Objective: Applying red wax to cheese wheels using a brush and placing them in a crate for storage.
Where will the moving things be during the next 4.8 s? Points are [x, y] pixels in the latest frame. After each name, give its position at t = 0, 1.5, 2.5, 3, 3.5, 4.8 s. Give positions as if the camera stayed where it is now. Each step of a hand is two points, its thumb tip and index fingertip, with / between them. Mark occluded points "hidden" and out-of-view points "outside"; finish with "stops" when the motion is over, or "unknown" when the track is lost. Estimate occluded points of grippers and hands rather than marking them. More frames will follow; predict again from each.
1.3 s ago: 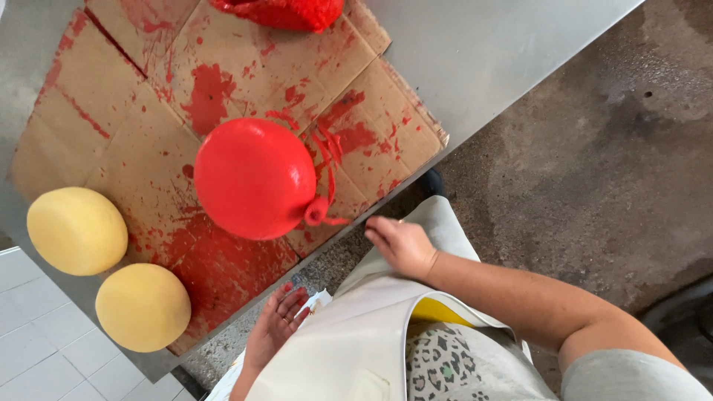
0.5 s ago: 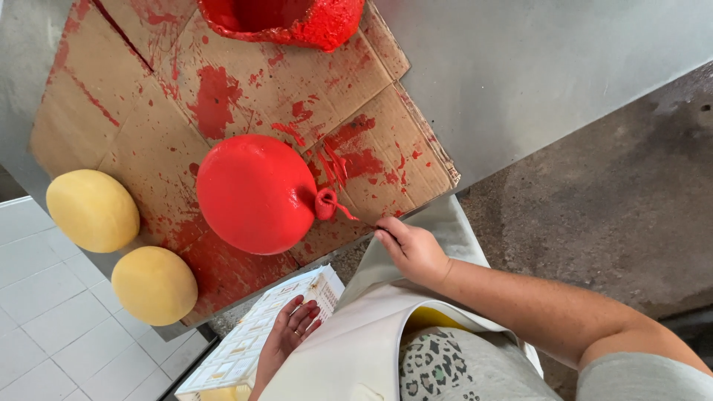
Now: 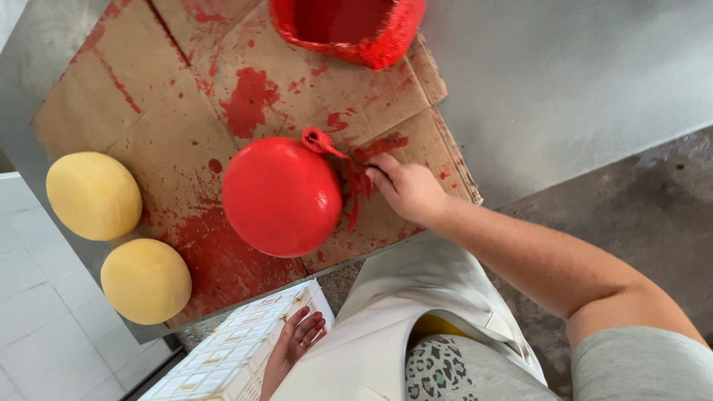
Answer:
small wax roller with black handle: [320, 143] [287, 95] [340, 20] [349, 12] [326, 31] [322, 38]
left hand: [287, 322]/[306, 309] [217, 281]/[238, 269] [228, 297]/[249, 284] [230, 294]/[251, 279] [230, 294]/[251, 280] [216, 236]/[267, 216]
right hand: [370, 173]/[373, 165] [356, 163]/[358, 150] [372, 111]/[390, 98] [364, 109]/[385, 88] [360, 104]/[371, 94] [247, 114]/[294, 149]

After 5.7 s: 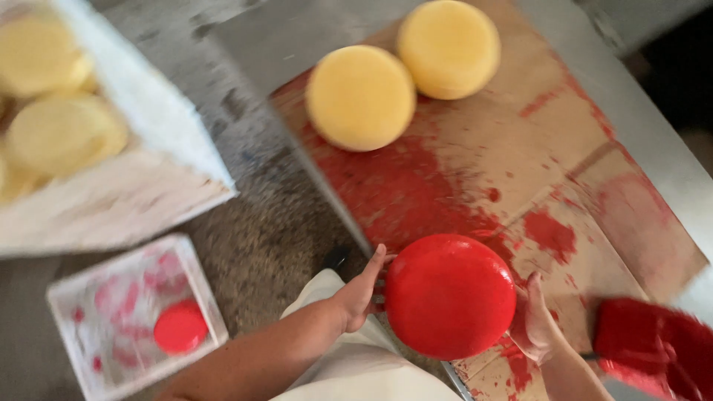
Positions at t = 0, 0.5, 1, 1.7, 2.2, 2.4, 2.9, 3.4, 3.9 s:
red waxed cheese wheel: [450, 296] [275, 367] outside [86, 377] [118, 350] [124, 348] [125, 354] stops
left hand: [379, 245]/[405, 259] outside/[200, 399] outside outside [70, 393]/[106, 376] [78, 388]/[111, 374] outside outside outside
right hand: [538, 276]/[483, 280] [318, 281]/[309, 312] [32, 391]/[95, 391] [59, 336]/[93, 344] [97, 320]/[120, 326] [106, 320]/[129, 325] [152, 318]/[167, 313] [182, 343]/[202, 342] [245, 382]/[268, 374]

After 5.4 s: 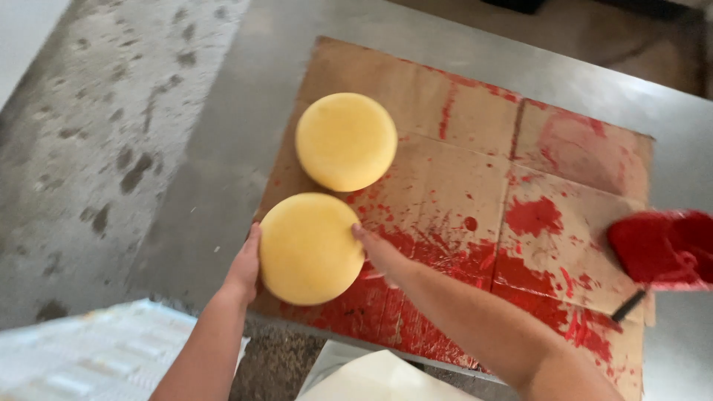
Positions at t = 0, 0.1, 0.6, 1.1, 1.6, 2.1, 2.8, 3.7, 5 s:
small wax roller with black handle: [682, 250] [682, 250] [682, 250] [682, 250] [682, 250] [682, 250] [682, 250] [682, 250] outside
yellow cheese wheel: [311, 248] [311, 252] [432, 301] [531, 295] [529, 308] stops
yellow cheese wheel: [345, 141] [345, 141] [345, 141] [345, 141] [345, 141] [345, 141] [357, 177] [335, 258] [357, 267]
left hand: [260, 228]/[269, 232] [264, 224]/[267, 231] [379, 250]/[379, 239] [510, 265]/[493, 236] [496, 291]/[475, 250] [321, 162]/[290, 150] [314, 176]/[308, 149] [315, 242]/[299, 226] [472, 388]/[446, 362]
right hand: [353, 227]/[358, 236] [358, 223]/[357, 235] [508, 274]/[490, 276] [610, 293]/[581, 270] [586, 311]/[594, 290] [416, 210]/[421, 201] [430, 169]/[407, 166] [522, 279]/[529, 262] outside

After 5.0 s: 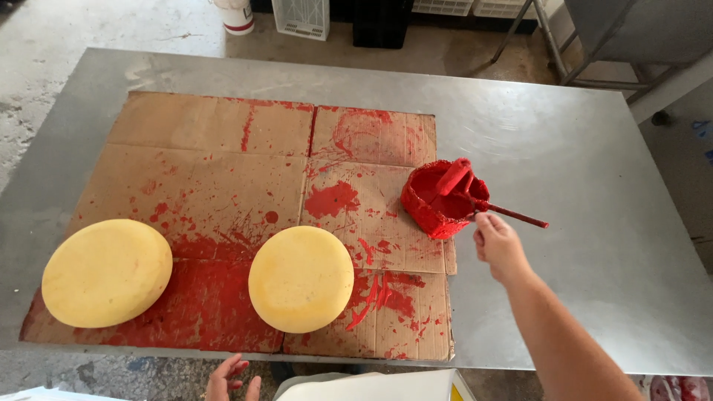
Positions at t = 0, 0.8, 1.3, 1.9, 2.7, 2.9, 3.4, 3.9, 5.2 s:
small wax roller with black handle: [453, 178] [436, 187] [432, 187] [443, 184] [432, 185] [442, 182] [460, 185] [447, 188] [457, 178]
left hand: [260, 373]/[238, 354] [257, 387]/[235, 365] [253, 391]/[229, 372] [261, 385]/[243, 362] [253, 396]/[231, 376] [258, 391]/[236, 369] [268, 388]/[252, 362] [265, 399]/[248, 373] [268, 397]/[255, 372]
right hand: [480, 216]/[472, 224] [472, 193]/[479, 203] [467, 191]/[472, 199] [486, 199]/[480, 210] [470, 190]/[470, 196] [487, 203]/[483, 211] [491, 230]/[482, 229] [479, 225]/[473, 224] [485, 217]/[479, 228]

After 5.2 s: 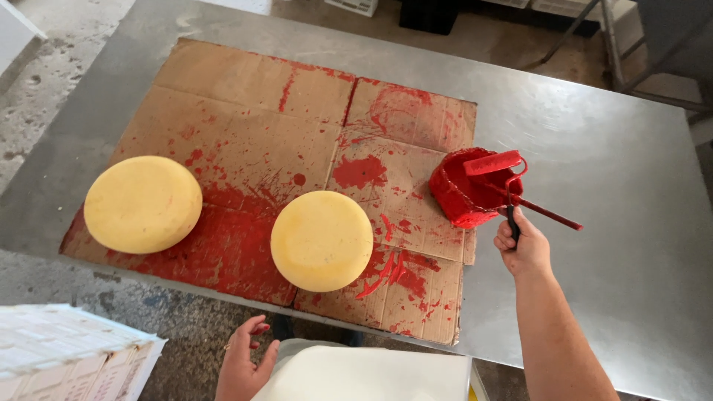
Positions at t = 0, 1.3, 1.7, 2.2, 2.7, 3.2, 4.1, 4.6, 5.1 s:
small wax roller with black handle: [494, 165] [305, 207] [354, 231] [331, 234] [299, 239] [278, 208] [304, 256] [323, 264] [340, 244]
left hand: [275, 342]/[265, 317] [230, 329]/[230, 308] [234, 320]/[236, 300] [213, 329]/[216, 310] [201, 329]/[205, 308] [194, 328]/[200, 306] [200, 329]/[206, 307] [206, 331]/[213, 309] [214, 331]/[219, 310]
right hand: [516, 207]/[508, 218] [334, 241]/[340, 231] [380, 263]/[383, 255] [359, 260]/[367, 257] [327, 277]/[338, 279] [301, 237]/[314, 247] [321, 303]/[331, 305] [340, 314]/[350, 321] [353, 295]/[363, 303]

